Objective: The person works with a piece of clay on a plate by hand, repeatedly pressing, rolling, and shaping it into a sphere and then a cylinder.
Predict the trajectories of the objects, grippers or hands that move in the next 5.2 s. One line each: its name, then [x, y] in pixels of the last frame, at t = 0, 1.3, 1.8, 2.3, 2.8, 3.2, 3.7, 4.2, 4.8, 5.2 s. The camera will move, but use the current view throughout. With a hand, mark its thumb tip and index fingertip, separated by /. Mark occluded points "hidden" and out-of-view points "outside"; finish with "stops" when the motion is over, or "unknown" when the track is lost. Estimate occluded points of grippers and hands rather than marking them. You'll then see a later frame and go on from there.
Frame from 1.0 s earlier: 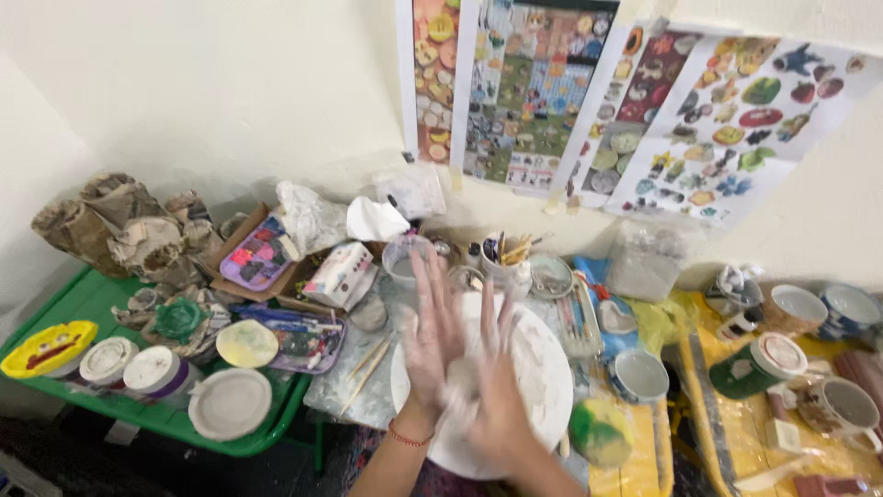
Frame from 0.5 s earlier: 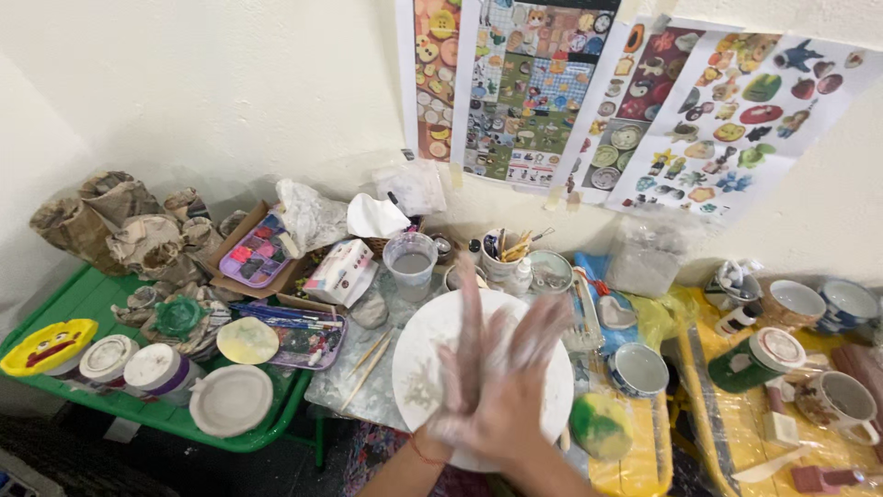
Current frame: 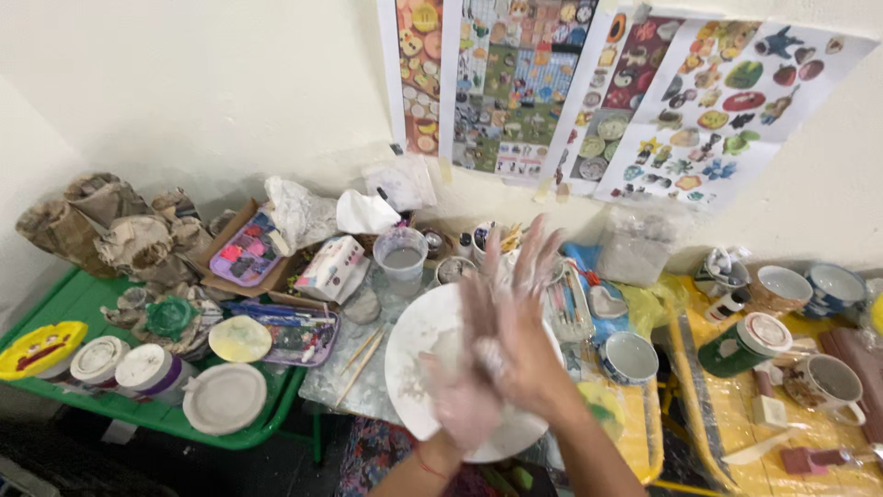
gray clay ball: [488, 358] hidden [496, 396] [506, 380] [467, 389] [469, 394] [522, 389] [544, 383] [486, 383] [488, 387]
left hand: [414, 349]/[469, 284] [396, 314]/[446, 272] [487, 365]/[489, 286] [443, 375]/[476, 300] [423, 324]/[443, 253] [450, 326]/[438, 266] [482, 356]/[504, 277] [491, 418]/[519, 328] [368, 383]/[424, 295] [426, 385]/[436, 300]
right hand: [461, 349]/[504, 264] [407, 472]/[448, 345] [463, 387]/[501, 312] [514, 347]/[540, 280] [488, 362]/[529, 321] [439, 417]/[524, 313] [486, 394]/[531, 314] [516, 355]/[552, 276] [462, 418]/[527, 329] [462, 459]/[522, 315]

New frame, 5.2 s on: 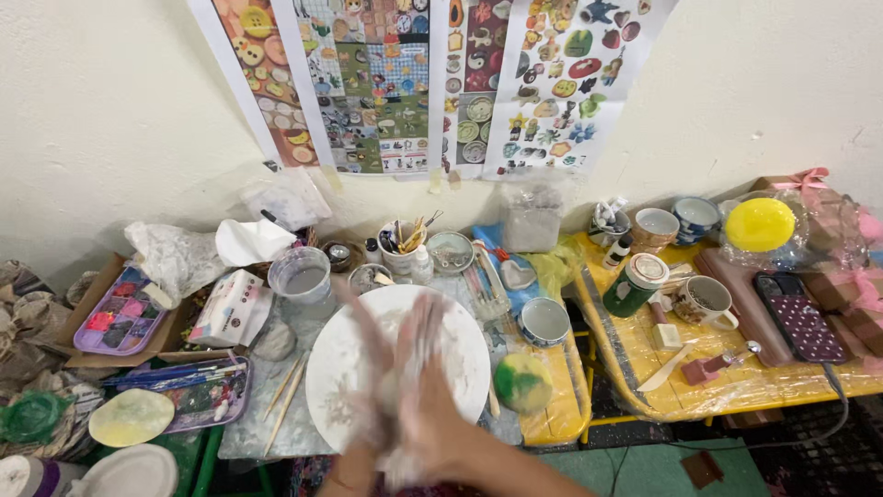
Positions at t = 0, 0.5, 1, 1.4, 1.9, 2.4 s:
gray clay ball: [389, 391] [398, 403] [407, 414] [403, 426] [406, 414] [409, 400]
left hand: [320, 409]/[328, 314] [281, 423]/[297, 349] [314, 434]/[332, 333] [297, 429]/[327, 325] [322, 384]/[353, 303] [388, 387]/[411, 318]
right hand: [367, 475]/[407, 311] [363, 392]/[383, 307] [389, 403]/[412, 314] [398, 401]/[424, 318] [414, 428]/[448, 350] [387, 418]/[427, 321]

